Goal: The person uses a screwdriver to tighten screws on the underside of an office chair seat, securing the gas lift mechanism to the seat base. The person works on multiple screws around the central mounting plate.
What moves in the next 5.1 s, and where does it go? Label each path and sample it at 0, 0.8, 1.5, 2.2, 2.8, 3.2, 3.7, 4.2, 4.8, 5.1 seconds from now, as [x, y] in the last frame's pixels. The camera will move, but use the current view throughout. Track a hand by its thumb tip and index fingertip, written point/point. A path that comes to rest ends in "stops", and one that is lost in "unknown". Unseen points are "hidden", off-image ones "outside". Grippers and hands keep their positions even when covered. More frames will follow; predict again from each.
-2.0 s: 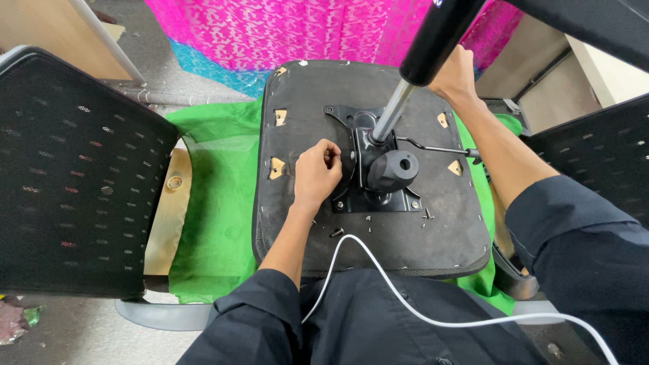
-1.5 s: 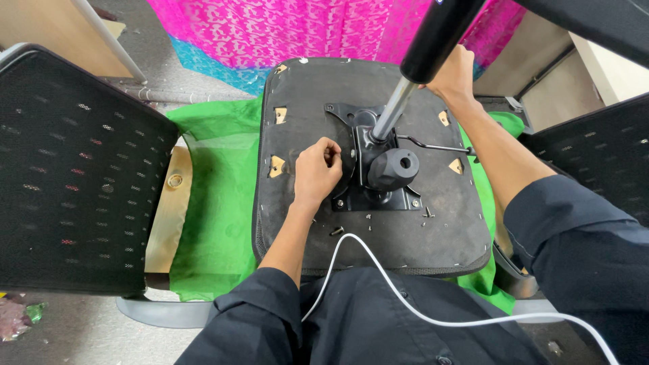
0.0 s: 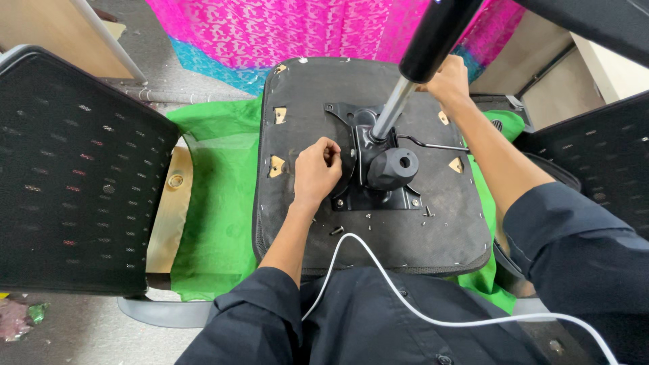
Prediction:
black-handled screwdriver: hidden hidden [434, 74] [437, 72] [443, 69] [446, 67] [475, 108] [481, 174] [476, 182] [477, 182]
metal screw: [314, 221] [314, 221] [314, 221] [314, 221] [314, 221] [314, 221] [314, 221] [314, 221] [315, 218] [324, 208]
left hand: [336, 154]/[336, 150] [336, 154]/[336, 150] [335, 154]/[335, 151] [335, 154]/[334, 152] [337, 154]/[337, 152] [335, 155]/[335, 151] [338, 165]/[341, 157] [331, 168]/[333, 159] [324, 219]/[320, 206] [324, 209]/[325, 201]
right hand: [415, 72]/[416, 70] [415, 71]/[417, 77] [420, 77]/[416, 71] [423, 73]/[419, 76] [416, 69]/[421, 73] [432, 71]/[429, 72] [463, 103]/[456, 103] [479, 167]/[472, 168] [475, 174]/[468, 174] [476, 175]/[469, 174]

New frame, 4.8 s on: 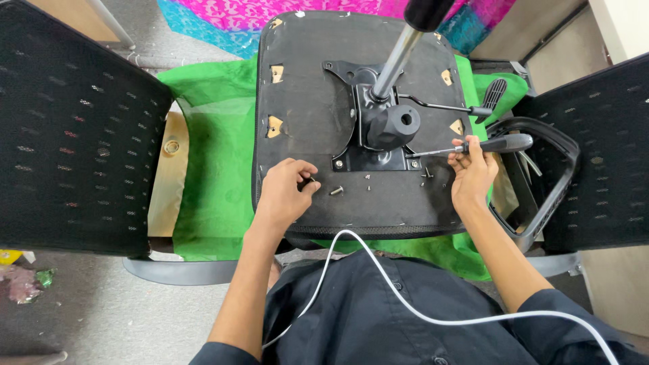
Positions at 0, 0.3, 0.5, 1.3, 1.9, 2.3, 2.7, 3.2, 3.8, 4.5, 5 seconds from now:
black-handled screwdriver: [477, 147] [478, 147] [477, 148] [482, 143] [436, 129] [421, 104] [354, 94] [307, 77] [281, 68] [282, 67] [275, 74]
metal screw: [309, 180] [319, 171] [316, 168] [328, 170] [279, 129] [270, 128] stops
left hand: [319, 183]/[315, 169] [319, 172]/[320, 164] [313, 165]/[316, 159] [332, 172]/[329, 165] [279, 130]/[274, 124] [277, 131]/[274, 120] [273, 130]/[269, 119] [275, 132]/[266, 119] [275, 132]/[255, 111] [275, 134]/[258, 112] [277, 132]/[266, 117]
right hand: [476, 139]/[469, 139] [477, 139]/[470, 139] [477, 140]/[469, 140] [482, 137]/[478, 132] [417, 131]/[412, 127] [395, 109]/[390, 107] [335, 100]/[331, 98] [292, 82]/[293, 80] [265, 77]/[271, 79] [267, 81]/[273, 81] [258, 100]/[278, 89]

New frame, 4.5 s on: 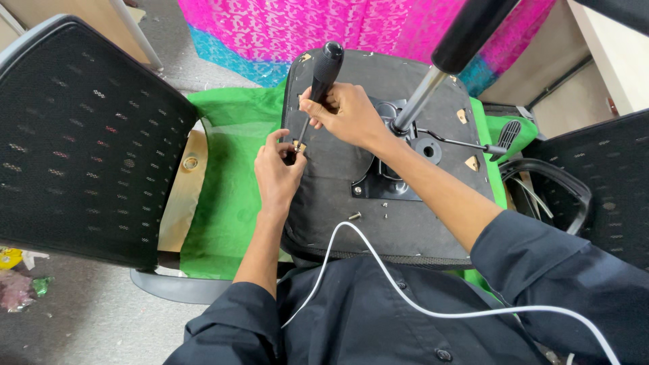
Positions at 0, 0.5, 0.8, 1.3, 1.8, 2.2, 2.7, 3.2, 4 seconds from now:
black-handled screwdriver: [316, 93] [310, 99] [309, 96] [313, 97] [312, 97] [311, 97] [311, 96] [306, 107] [315, 101]
left hand: [300, 154]/[286, 132] [303, 152]/[293, 137] [305, 148]/[299, 144] [302, 153]/[297, 144] [303, 148]/[295, 146] [301, 151]/[295, 139] [310, 150]/[298, 145] [293, 145]/[289, 139] [299, 151]/[277, 114]
right hand: [302, 104]/[306, 104] [293, 121]/[310, 112] [293, 118]/[308, 109] [299, 117]/[308, 106] [301, 117]/[303, 99] [298, 116]/[305, 102] [293, 121]/[315, 106] [306, 121]/[307, 102] [312, 114]/[315, 95]

